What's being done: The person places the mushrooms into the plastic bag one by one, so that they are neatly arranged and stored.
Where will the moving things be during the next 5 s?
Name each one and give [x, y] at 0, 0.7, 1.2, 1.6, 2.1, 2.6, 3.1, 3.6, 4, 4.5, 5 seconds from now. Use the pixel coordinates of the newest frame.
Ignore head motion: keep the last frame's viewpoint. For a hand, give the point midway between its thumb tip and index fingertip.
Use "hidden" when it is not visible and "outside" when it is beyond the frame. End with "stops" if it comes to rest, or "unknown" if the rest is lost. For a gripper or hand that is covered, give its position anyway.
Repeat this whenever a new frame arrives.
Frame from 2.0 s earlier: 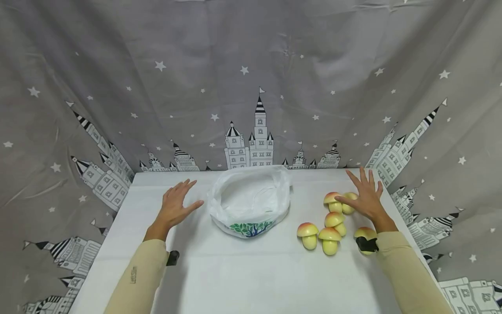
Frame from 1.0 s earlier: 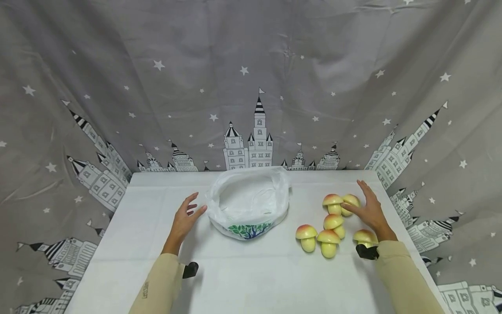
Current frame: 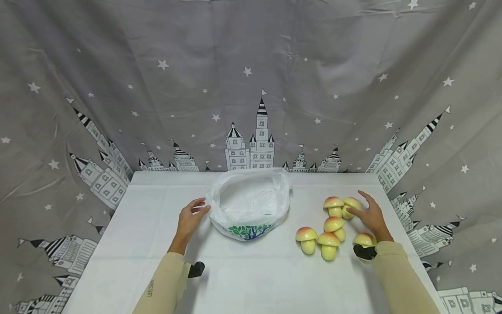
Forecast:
yellow toy mushroom with a reddish cap: [351, 208] [351, 208] [351, 208] [350, 207] [350, 206] [350, 207] [355, 206] [358, 204] [354, 200] [344, 195] [328, 195]
right hand: [343, 198] [342, 200] [342, 200] [343, 201] [342, 201] [344, 201] [349, 201] [353, 199] [348, 195] [338, 191] [321, 188]

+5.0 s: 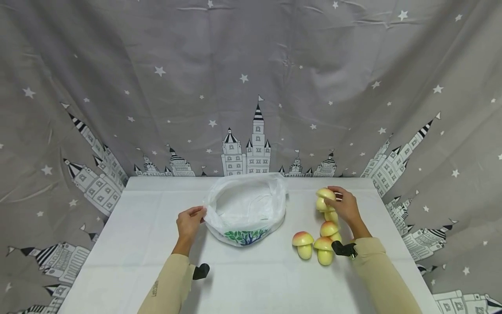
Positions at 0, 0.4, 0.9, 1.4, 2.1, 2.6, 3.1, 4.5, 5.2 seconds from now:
yellow toy mushroom with a reddish cap: [324, 199] [315, 196] [302, 193] [289, 195] [271, 200] [261, 201] [252, 204] [228, 213] [225, 215]
right hand: [317, 192] [308, 190] [294, 189] [281, 190] [264, 194] [253, 196] [244, 199] [220, 209] [216, 212]

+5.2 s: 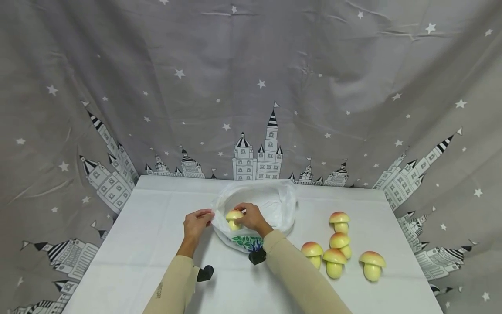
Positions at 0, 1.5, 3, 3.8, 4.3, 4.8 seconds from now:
right hand: [225, 215] [256, 207] [310, 200] [326, 207] [325, 214] [328, 215]

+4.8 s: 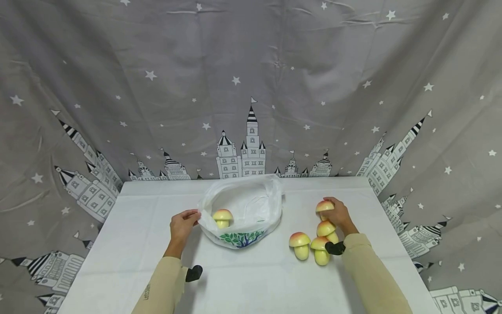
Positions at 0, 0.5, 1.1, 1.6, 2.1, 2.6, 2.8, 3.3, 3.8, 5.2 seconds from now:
yellow toy mushroom with a reddish cap: [325, 209] [323, 209] [321, 207] [315, 206] [309, 206] [303, 204] [299, 203] [288, 201] [278, 201] [250, 208]
right hand: [314, 206] [314, 205] [311, 202] [306, 201] [300, 200] [295, 198] [292, 197] [281, 195] [271, 196] [242, 204]

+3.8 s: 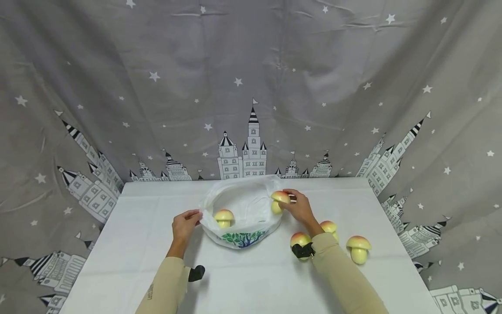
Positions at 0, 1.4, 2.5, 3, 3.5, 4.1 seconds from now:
yellow toy mushroom with a reddish cap: [279, 201] [252, 208] [244, 216] stops
right hand: [272, 196] [243, 204] [235, 214] [234, 215] [233, 214] [245, 208]

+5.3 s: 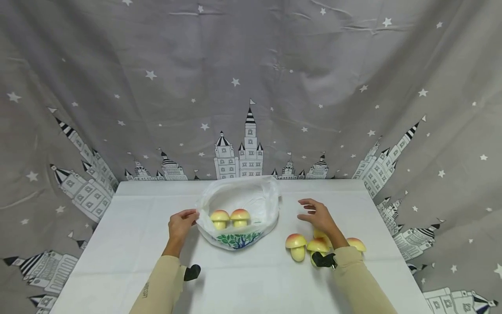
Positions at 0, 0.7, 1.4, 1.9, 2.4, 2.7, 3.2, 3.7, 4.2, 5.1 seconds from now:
yellow toy mushroom with a reddish cap: [320, 235] [320, 235] [326, 233] [325, 231] [327, 230] [326, 230] [321, 223] [308, 212] [294, 211] [274, 208]
right hand: [289, 208] [302, 221] [311, 229] [313, 228] [315, 226] [315, 226] [311, 217] [299, 206] [285, 205] [266, 202]

